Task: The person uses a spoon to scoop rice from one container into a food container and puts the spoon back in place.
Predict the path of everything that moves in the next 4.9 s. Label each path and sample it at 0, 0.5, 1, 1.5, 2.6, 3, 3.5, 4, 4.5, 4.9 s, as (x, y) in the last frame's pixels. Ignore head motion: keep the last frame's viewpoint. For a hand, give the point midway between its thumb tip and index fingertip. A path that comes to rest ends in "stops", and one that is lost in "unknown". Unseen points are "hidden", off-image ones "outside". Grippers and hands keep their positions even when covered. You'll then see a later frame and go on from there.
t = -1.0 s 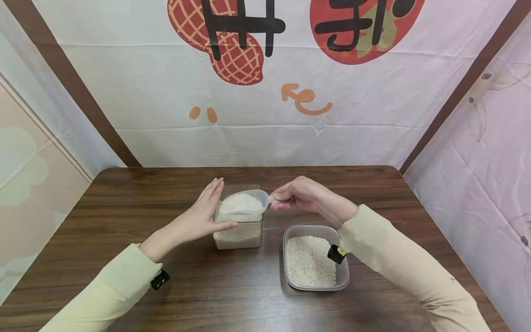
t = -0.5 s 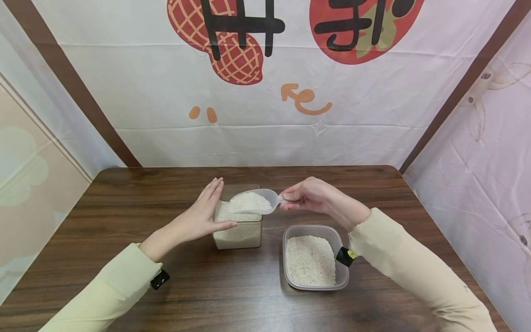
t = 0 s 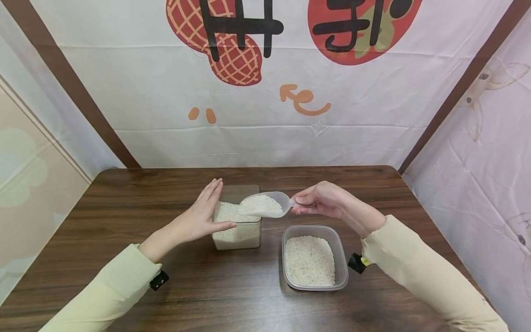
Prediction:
translucent plastic scoop: (266, 205) (279, 210) (291, 215) (306, 222) (327, 242) (329, 250) (334, 252) (339, 253) (344, 250) (347, 245)
right hand: (283, 201) (296, 207) (307, 214) (323, 222) (341, 240) (344, 245) (348, 246) (351, 245) (355, 242) (358, 237)

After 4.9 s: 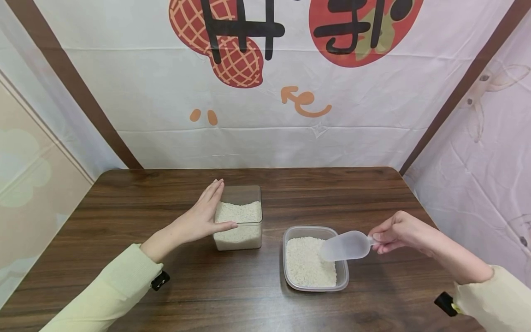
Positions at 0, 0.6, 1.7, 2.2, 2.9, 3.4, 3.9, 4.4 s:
translucent plastic scoop: (348, 246) (339, 235) (308, 215) (292, 206) (268, 200) (257, 202) (248, 208) hidden
right hand: (359, 239) (350, 227) (322, 209) (308, 200) (281, 195) (266, 197) (255, 202) unknown

